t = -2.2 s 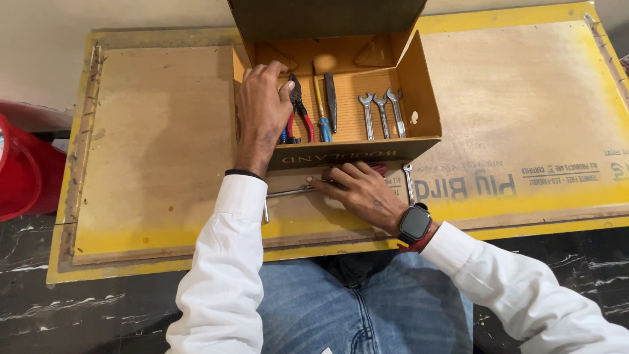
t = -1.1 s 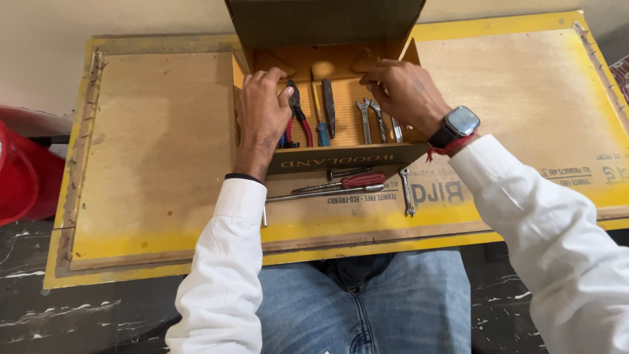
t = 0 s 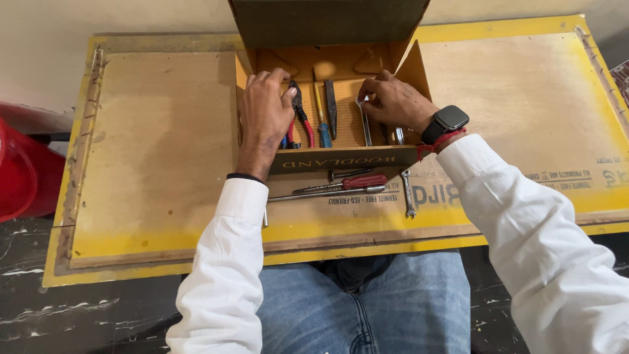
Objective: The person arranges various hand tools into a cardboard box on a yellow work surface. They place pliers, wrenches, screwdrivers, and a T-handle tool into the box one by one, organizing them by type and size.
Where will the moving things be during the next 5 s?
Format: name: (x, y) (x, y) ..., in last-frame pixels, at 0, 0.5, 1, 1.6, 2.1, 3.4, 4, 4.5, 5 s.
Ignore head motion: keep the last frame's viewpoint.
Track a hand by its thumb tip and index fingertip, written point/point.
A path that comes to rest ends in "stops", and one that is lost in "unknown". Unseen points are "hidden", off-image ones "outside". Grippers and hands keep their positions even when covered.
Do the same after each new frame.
steel open-ended wrench: (366, 124) (364, 113) (401, 105) (355, 193) (352, 196) (355, 189) stops
steel open-ended wrench: (384, 132) (384, 132) (384, 132) (384, 132) (384, 132) (386, 130) (382, 126) (375, 118) (379, 99)
right hand: (360, 107)/(365, 96) (358, 107)/(361, 78) (402, 104)/(413, 87) (355, 196)/(345, 187) (354, 200)/(341, 187) (378, 114)/(378, 104) (379, 119)/(385, 106) (372, 118)/(373, 97) (375, 97)/(386, 68)

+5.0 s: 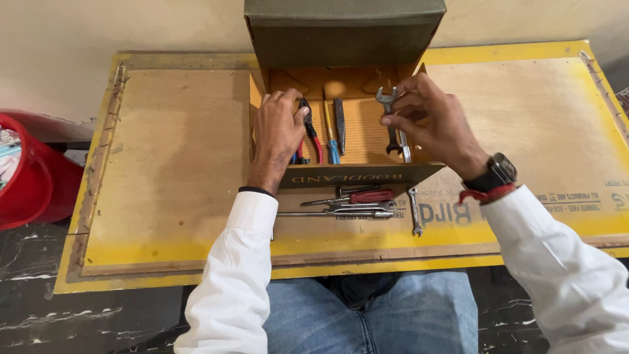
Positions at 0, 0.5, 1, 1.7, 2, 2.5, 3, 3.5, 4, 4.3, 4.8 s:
steel open-ended wrench: (390, 121) (369, 197) (365, 200) (362, 203) (368, 204) stops
larger steel open-ended wrench: (405, 144) (405, 144) (405, 144) (405, 144) (405, 144) (408, 146) (405, 147) (405, 147) (396, 137) (393, 137) (419, 133)
right hand: (387, 119)/(398, 92) (377, 206)/(368, 198) (369, 214)/(356, 204) (364, 225)/(363, 211) (376, 216)/(375, 207) (392, 122)/(396, 117) (395, 130)/(395, 115) (396, 126)/(391, 111) (389, 123)/(375, 103) (378, 132)/(383, 108) (407, 131)/(410, 116)

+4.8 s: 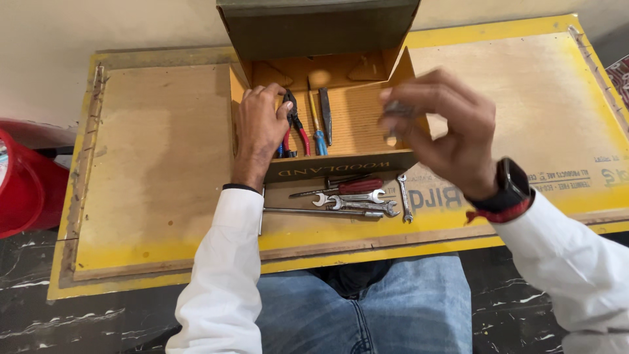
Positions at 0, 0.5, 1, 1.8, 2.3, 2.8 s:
larger steel open-ended wrench: (395, 120) (363, 203) (359, 207) (361, 203) stops
right hand: (389, 119)/(390, 103) (350, 209)/(333, 193) (333, 223)/(334, 196) (348, 208)/(352, 195) (343, 122)/(347, 117) (309, 126)/(317, 116)

